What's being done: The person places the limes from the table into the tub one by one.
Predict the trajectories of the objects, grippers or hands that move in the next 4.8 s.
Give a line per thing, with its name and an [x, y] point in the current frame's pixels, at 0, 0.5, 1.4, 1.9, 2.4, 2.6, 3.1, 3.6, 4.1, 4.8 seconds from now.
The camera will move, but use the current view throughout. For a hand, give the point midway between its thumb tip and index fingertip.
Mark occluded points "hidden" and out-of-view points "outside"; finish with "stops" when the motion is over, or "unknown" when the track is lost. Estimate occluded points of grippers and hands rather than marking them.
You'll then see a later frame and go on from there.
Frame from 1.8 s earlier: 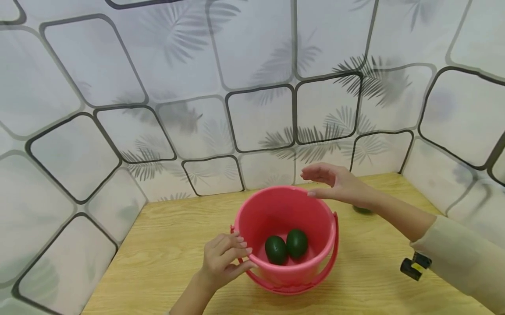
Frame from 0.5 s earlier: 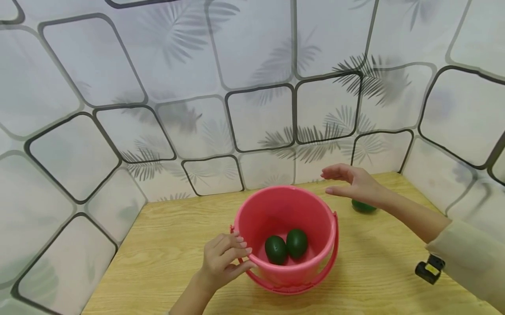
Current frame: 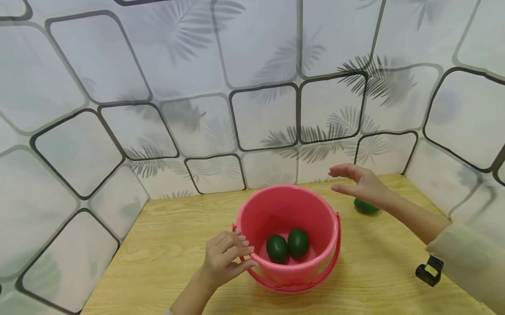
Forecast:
right hand: [330, 179] [333, 179] [339, 177] [346, 177] [350, 177] [352, 177] [357, 178] [359, 185] [358, 193] [357, 201]

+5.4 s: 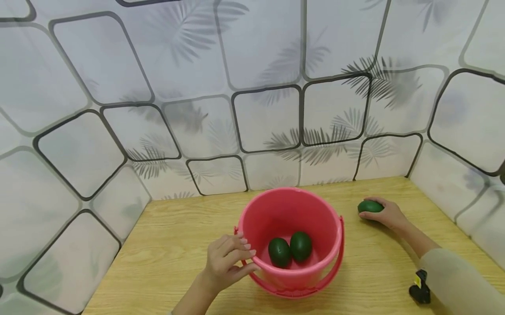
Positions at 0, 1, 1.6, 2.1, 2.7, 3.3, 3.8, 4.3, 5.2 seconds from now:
green lime: [371, 208] [368, 220] [364, 228] [364, 231] [361, 229] [362, 217] [366, 211] [370, 207] [372, 202]
right hand: [362, 206] [359, 218] [356, 228] [354, 230] [351, 230] [352, 218] [355, 213] [359, 208] [360, 203]

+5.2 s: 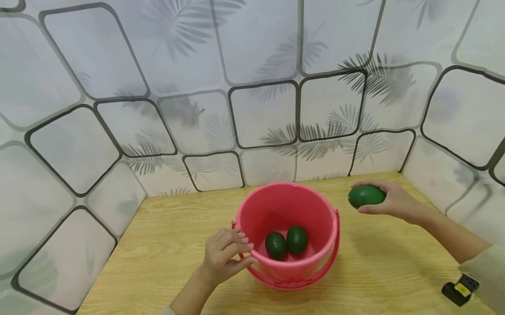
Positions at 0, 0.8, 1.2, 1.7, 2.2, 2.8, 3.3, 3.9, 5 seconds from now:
green lime: [367, 197] [362, 195] [357, 193] [345, 198] [329, 205] [308, 212] [296, 214] [288, 255] [288, 255]
right hand: [355, 198] [350, 196] [344, 194] [332, 200] [318, 208] [297, 216] [286, 219] [286, 212] unknown

